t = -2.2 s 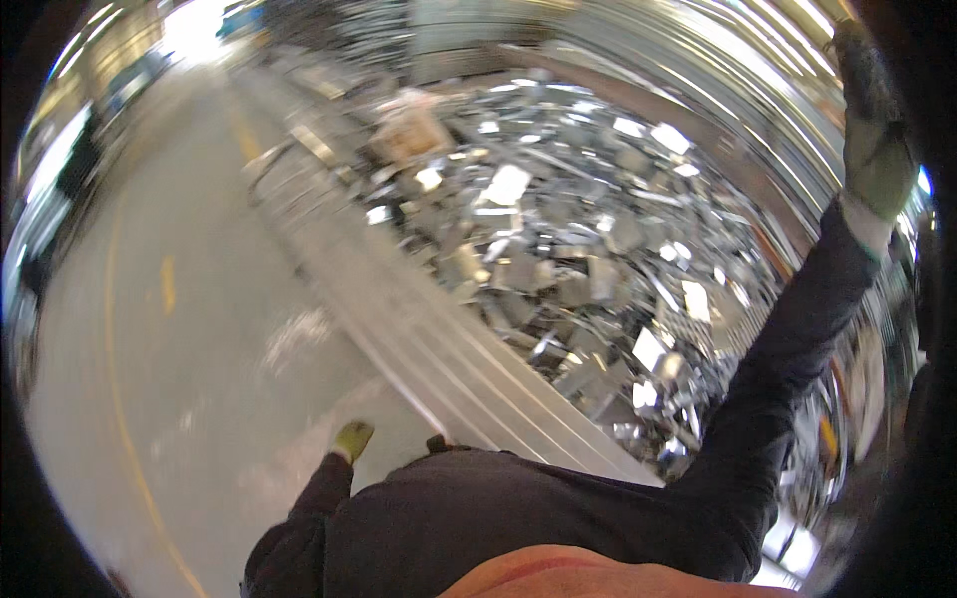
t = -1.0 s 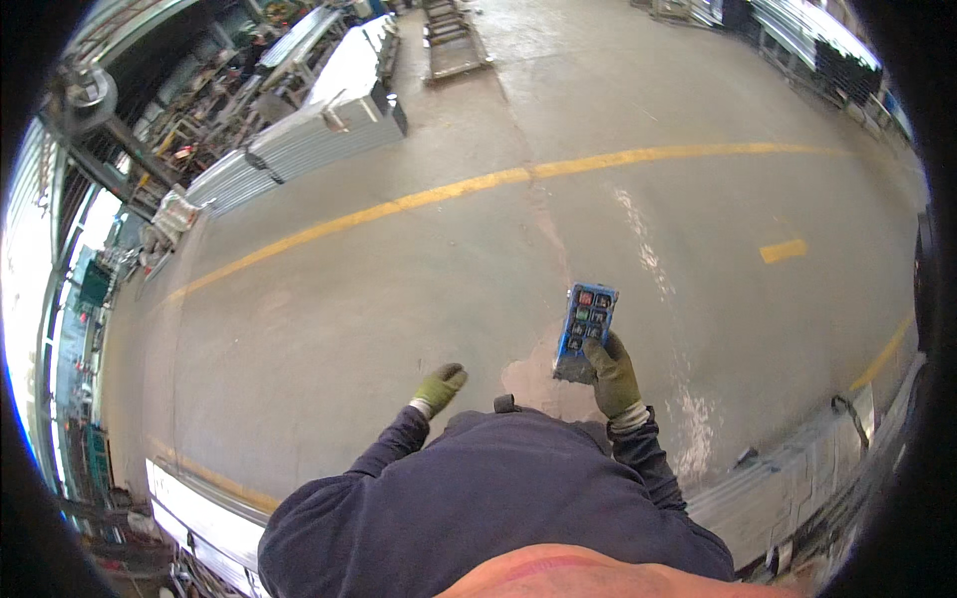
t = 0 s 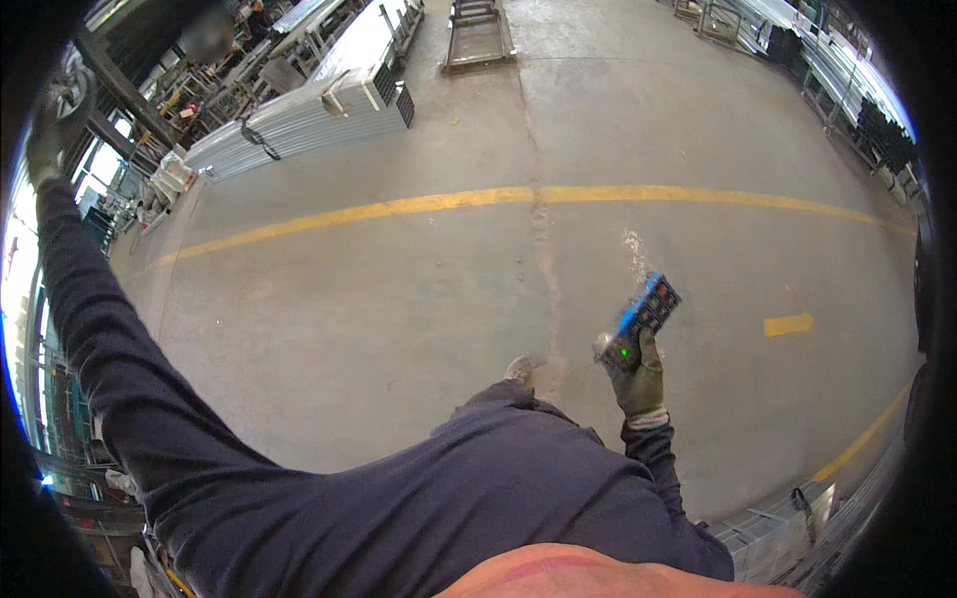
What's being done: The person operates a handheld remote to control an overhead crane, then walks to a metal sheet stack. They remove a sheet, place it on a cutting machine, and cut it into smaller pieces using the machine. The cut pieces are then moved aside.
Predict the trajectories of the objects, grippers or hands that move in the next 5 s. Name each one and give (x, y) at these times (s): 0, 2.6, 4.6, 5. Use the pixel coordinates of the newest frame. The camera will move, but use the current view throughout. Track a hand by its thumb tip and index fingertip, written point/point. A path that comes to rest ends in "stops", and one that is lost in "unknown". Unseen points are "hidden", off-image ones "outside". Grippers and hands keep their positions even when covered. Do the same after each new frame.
left hand: (69, 125)/(47, 141) outside unknown
right hand: (651, 331)/(631, 317) outside outside outside

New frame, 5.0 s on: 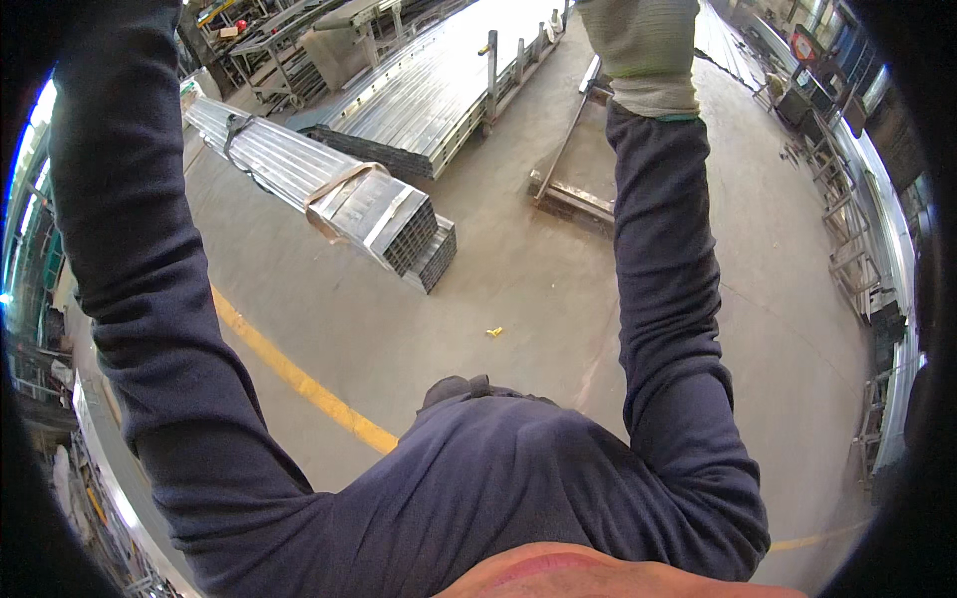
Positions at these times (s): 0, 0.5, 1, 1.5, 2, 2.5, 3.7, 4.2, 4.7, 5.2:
right hand: outside outside outside outside outside (662, 125)/(669, 124) (888, 202)/(880, 187) (891, 201)/(889, 192) (901, 211)/(903, 203) (830, 237)/(828, 241)

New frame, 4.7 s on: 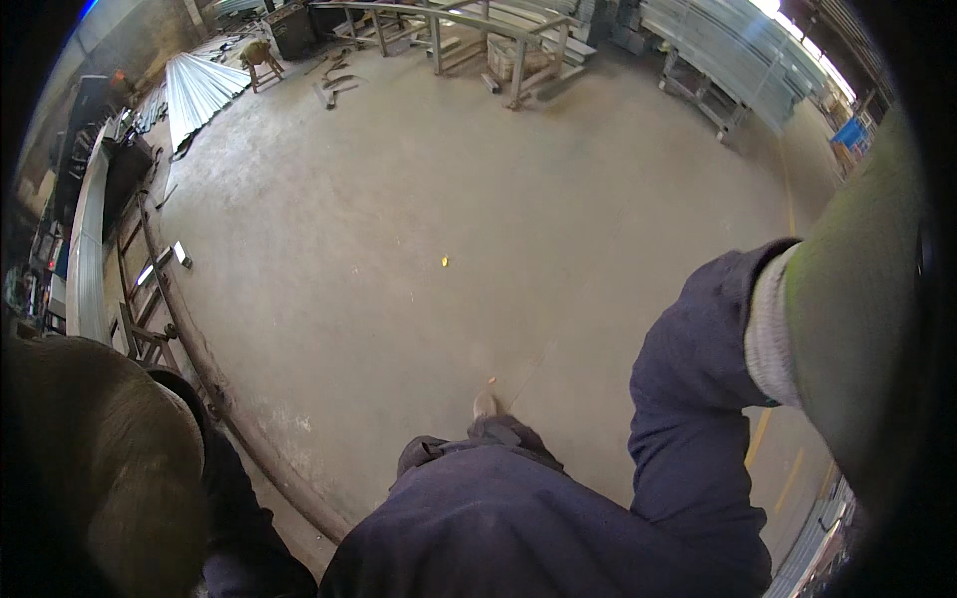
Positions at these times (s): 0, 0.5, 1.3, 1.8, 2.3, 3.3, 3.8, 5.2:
left hand: (220, 305)/(179, 206) (359, 339)/(356, 337) (320, 239)/(316, 255) (287, 211)/(289, 229) (235, 153)/(235, 164) (191, 129)/(191, 137) (200, 137)/(202, 147) (200, 151)/(193, 156)
right hand: (892, 184)/(876, 90) (516, 216)/(518, 212) (435, 161)/(442, 171) (369, 132)/(377, 140) (344, 119)/(348, 126) (274, 88)/(277, 92) (245, 78)/(250, 83) (222, 91)/(226, 88)

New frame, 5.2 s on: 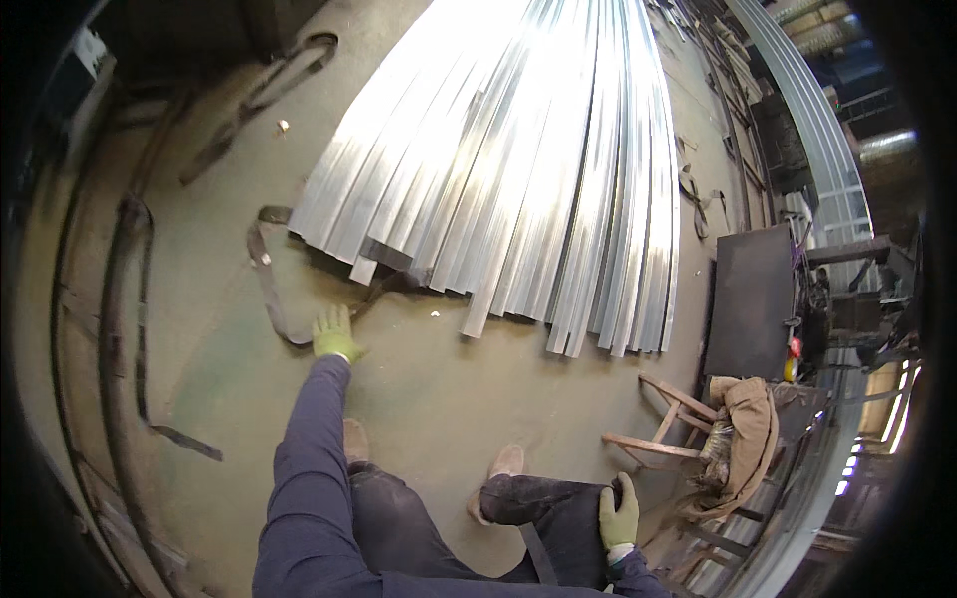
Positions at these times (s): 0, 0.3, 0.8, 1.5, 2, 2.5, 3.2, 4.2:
black lifting strap: (307, 292) (353, 333) (264, 538) (247, 594) (232, 548) hidden hidden hidden
left hand: (368, 349)/(341, 306) (368, 428)/(358, 417) (323, 595)/(309, 591) outside (242, 433)/(234, 413) (617, 354)/(612, 321) (648, 225)/(612, 219) (737, 79)/(726, 77)
right hand: (605, 491)/(620, 475) (589, 493)/(602, 479) (461, 588)/(467, 559) outside (581, 590)/(569, 581) (588, 542)/(578, 543) (816, 302)/(805, 305) (827, 199)/(821, 204)

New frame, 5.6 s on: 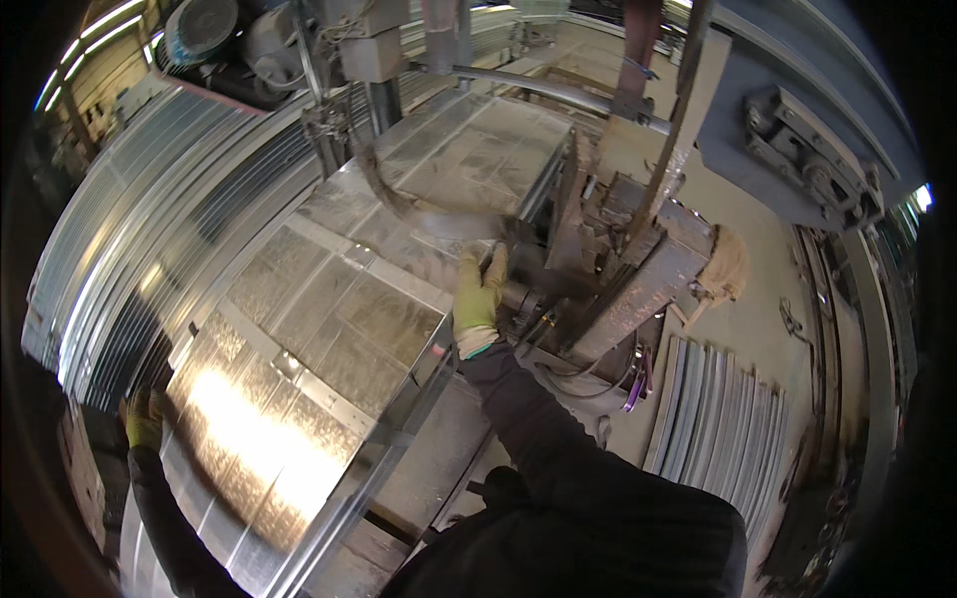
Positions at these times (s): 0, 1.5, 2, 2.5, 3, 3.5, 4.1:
banded bundle of square steel tubes: (307, 351) (271, 422) (277, 425) (275, 437) (315, 401) (320, 419) (344, 413)
left hand: (153, 397)/(144, 378) (167, 369)/(177, 401) (177, 366)/(185, 390) (164, 441)/(155, 418) (150, 443)/(139, 418) (151, 429)/(148, 431) (206, 391)/(197, 370)
right hand: (469, 255)/(499, 245) (426, 298)/(470, 277) (433, 281)/(472, 259) (410, 297)/(451, 276) (408, 300)/(458, 284) (413, 289)/(454, 275) (435, 456)/(434, 444)

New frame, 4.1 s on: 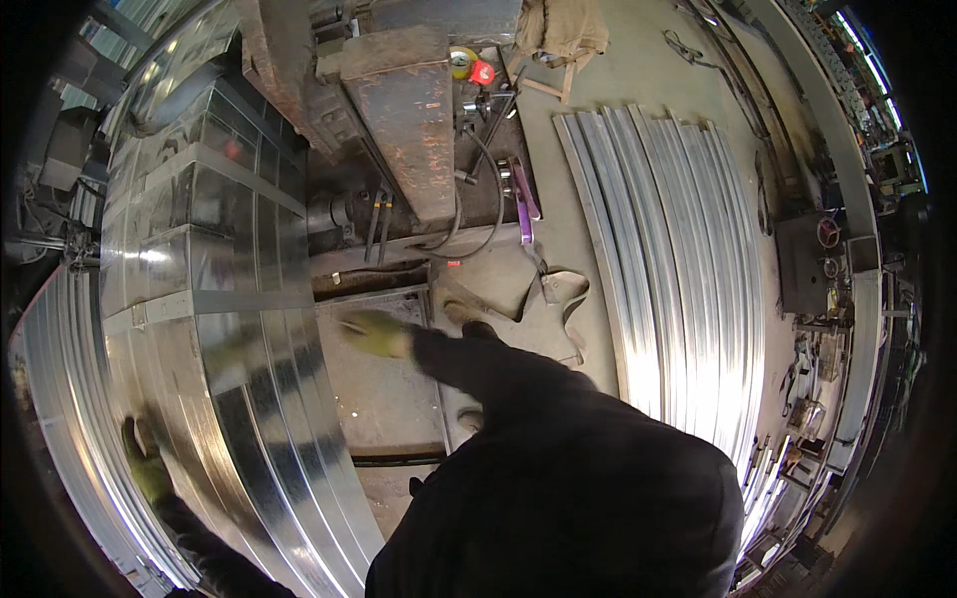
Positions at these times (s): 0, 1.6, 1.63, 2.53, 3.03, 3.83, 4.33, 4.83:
left hand: (140, 429)/(128, 419) (566, 273)/(556, 278) (567, 274)/(557, 280) (671, 204)/(666, 209) (724, 170)/(709, 173) (764, 128)/(756, 130) (746, 155)/(739, 155) (774, 163)/(765, 163)
right hand: (342, 335)/(339, 325) (695, 409)/(684, 411) (693, 409)/(681, 413) (758, 334)/(751, 338) (778, 283)/(775, 287) (830, 223)/(828, 224) (806, 238)/(805, 242) (813, 230)/(813, 237)

